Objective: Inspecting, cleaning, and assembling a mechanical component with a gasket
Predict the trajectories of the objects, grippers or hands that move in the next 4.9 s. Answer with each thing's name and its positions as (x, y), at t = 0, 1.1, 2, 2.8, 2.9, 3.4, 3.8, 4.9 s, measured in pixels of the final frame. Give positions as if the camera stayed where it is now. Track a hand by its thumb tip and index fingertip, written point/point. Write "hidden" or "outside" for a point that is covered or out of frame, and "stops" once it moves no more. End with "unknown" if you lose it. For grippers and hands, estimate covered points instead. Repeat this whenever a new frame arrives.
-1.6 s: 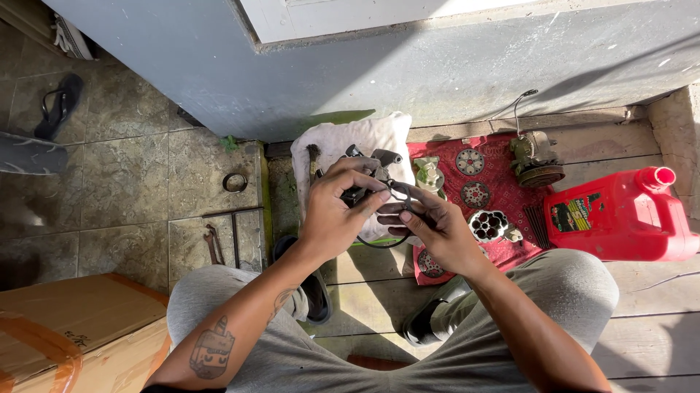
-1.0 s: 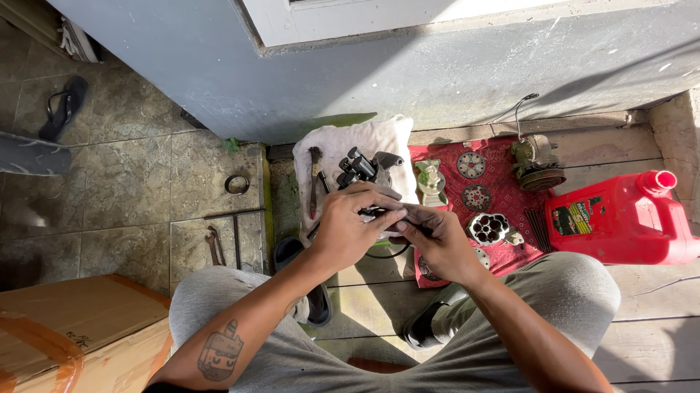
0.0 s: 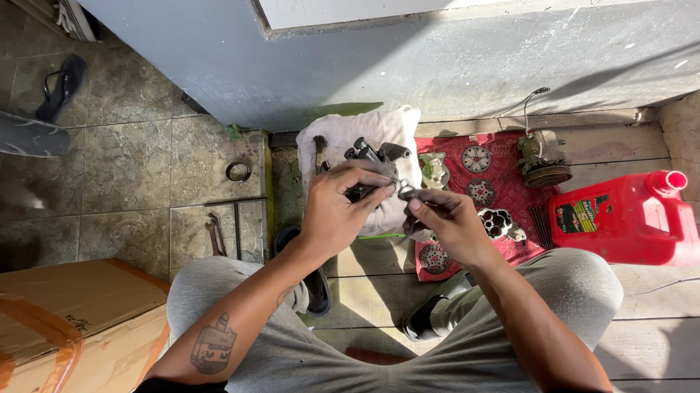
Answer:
black ring gasket: (389, 195) (405, 170) (403, 161) (409, 165) (409, 160) (414, 170) (399, 155) (420, 194)
left hand: (389, 187)/(388, 184) (396, 203)/(377, 179) (376, 188)/(376, 173) (372, 188)/(370, 175) (370, 185)/(366, 174) (384, 200)/(352, 158) (369, 188)/(337, 161) (385, 201)/(382, 177)
right hand: (415, 203)/(405, 200) (421, 189)/(426, 189) (410, 197)/(407, 191) (414, 195)/(410, 205) (407, 200)/(399, 201) (413, 207)/(406, 221) (407, 207)/(396, 210) (433, 219)/(435, 238)

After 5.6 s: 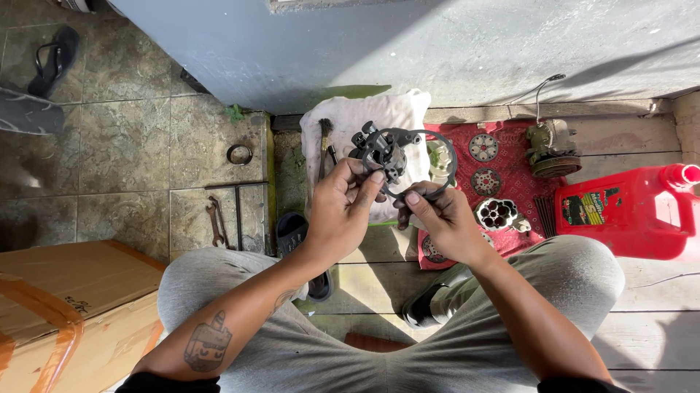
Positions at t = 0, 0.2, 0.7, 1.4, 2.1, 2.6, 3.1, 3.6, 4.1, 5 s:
black ring gasket: (417, 167) (424, 165) (428, 170) (431, 163) (433, 160) (419, 164) (422, 166) (415, 172) (418, 171) (416, 166)
left hand: (377, 177)/(378, 174) (380, 177)/(388, 173) (380, 179)/(384, 171) (389, 185)/(388, 160) (385, 182)/(391, 173) (368, 171)/(372, 148) (388, 183)/(385, 163) (401, 193)/(396, 162) (389, 190)/(386, 154) (382, 190)/(400, 179)
right hand: (410, 195)/(400, 210) (421, 192)/(411, 211) (438, 197)/(433, 219) (423, 191)/(415, 212) (415, 191)/(402, 198) (424, 192)/(414, 208) (421, 196)/(410, 210) stops

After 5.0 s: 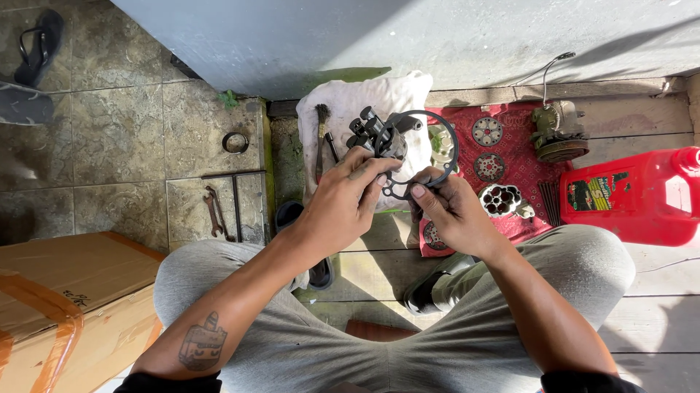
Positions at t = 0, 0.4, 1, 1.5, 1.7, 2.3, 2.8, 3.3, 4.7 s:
black ring gasket: (417, 152) (419, 150) (432, 143) (434, 143) (439, 139) (422, 150) (412, 182) (397, 202) (403, 174)
left hand: (381, 177)/(400, 165) (375, 163)/(390, 154) (393, 186)/(393, 163) (377, 173)/(383, 162) (372, 161)/(377, 152) (374, 163)/(379, 148) (373, 172)/(386, 155) (370, 185)/(384, 161) (371, 167)/(371, 164)
right hand: (418, 187)/(406, 199) (421, 184)/(409, 197) (421, 178)/(408, 184) (431, 168)/(415, 171) (437, 165)/(421, 170) (418, 181)/(405, 186) (429, 177)/(406, 171) (425, 181)/(400, 174) (447, 165)/(430, 166)

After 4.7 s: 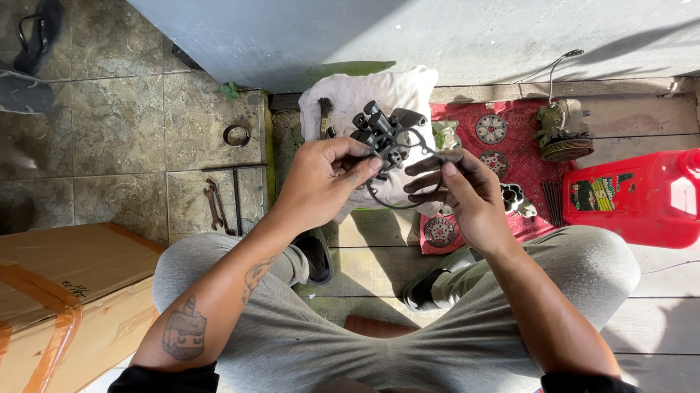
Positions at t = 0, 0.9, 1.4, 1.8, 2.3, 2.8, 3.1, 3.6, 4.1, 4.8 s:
black ring gasket: (406, 170) (392, 181) (386, 198) (389, 201) (400, 180) (403, 146) (406, 141) (429, 125) (439, 120) (416, 123)
left hand: (374, 163)/(373, 159) (386, 167)/(384, 163) (395, 184)/(391, 177) (400, 180)/(402, 177) (344, 129)/(357, 126) (371, 150)/(367, 138) (371, 153)/(367, 144) (328, 99)/(329, 95) (338, 113)/(337, 109) (353, 91)/(357, 100)
right hand: (450, 162)/(433, 162) (427, 182)/(412, 179) (420, 193)/(406, 193) (414, 193)/(400, 193) (428, 173)/(415, 169) (432, 163)/(425, 146) (432, 160)/(433, 144) (456, 146)/(477, 132) (458, 144)/(474, 122) (431, 143)/(437, 134)

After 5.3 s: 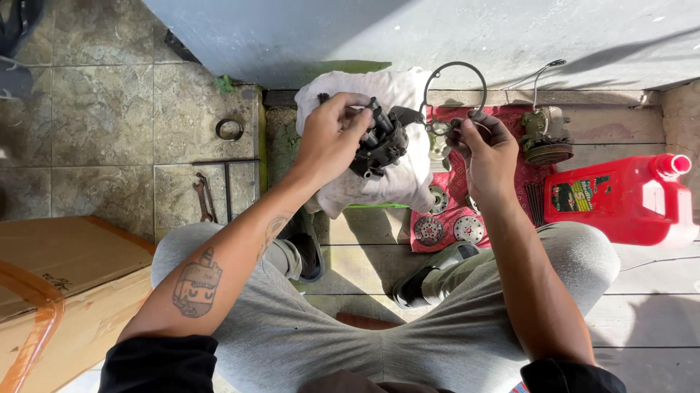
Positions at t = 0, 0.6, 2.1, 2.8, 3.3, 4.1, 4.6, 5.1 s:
black ring gasket: (454, 97) (418, 71) (473, 97) (485, 179) (467, 219) (466, 225) hidden hidden
left hand: (365, 115)/(366, 104) (346, 94)/(349, 80) (355, 90)/(355, 71) (396, 83)/(398, 58) (396, 82)/(398, 57) (387, 85)/(389, 62) (362, 96)/(361, 74) (380, 149)/(343, 131)
right hand: (469, 123)/(471, 117) (439, 75)/(438, 63) (489, 109)/(493, 108) (503, 185)/(503, 182) (461, 208)/(459, 208) (467, 229)/(471, 229) (485, 155)/(478, 162) (398, 118)/(406, 132)

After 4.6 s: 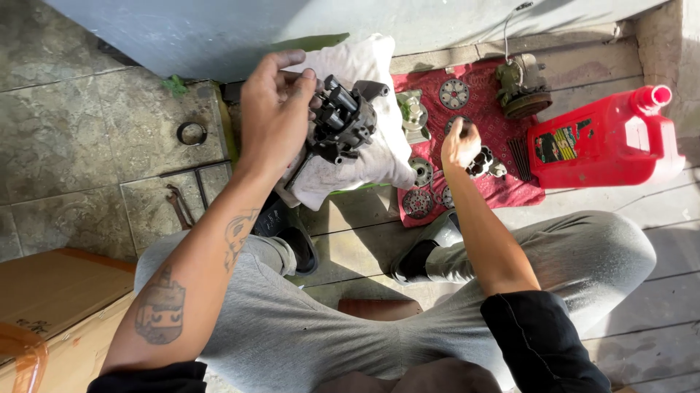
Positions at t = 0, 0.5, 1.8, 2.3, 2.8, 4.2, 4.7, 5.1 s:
compressor housing with pistons: (342, 118) (349, 119) (351, 95) (332, 82) (335, 79) (330, 82) (353, 95) (357, 89)
left hand: (313, 82)/(308, 58) (347, 135)/(308, 120) (381, 142)/(325, 107) (366, 132)/(334, 93) (347, 123)/(332, 102) (363, 126)/(292, 69) (375, 147)/(312, 73) (270, 90)/(274, 70)
right hand: (461, 120)/(455, 128) (362, 97)/(375, 110) (378, 100)/(365, 74) (365, 127)/(368, 57) (369, 121)/(375, 53) (423, 71)/(353, 69) (413, 76)/(357, 85) (402, 85)/(364, 71)

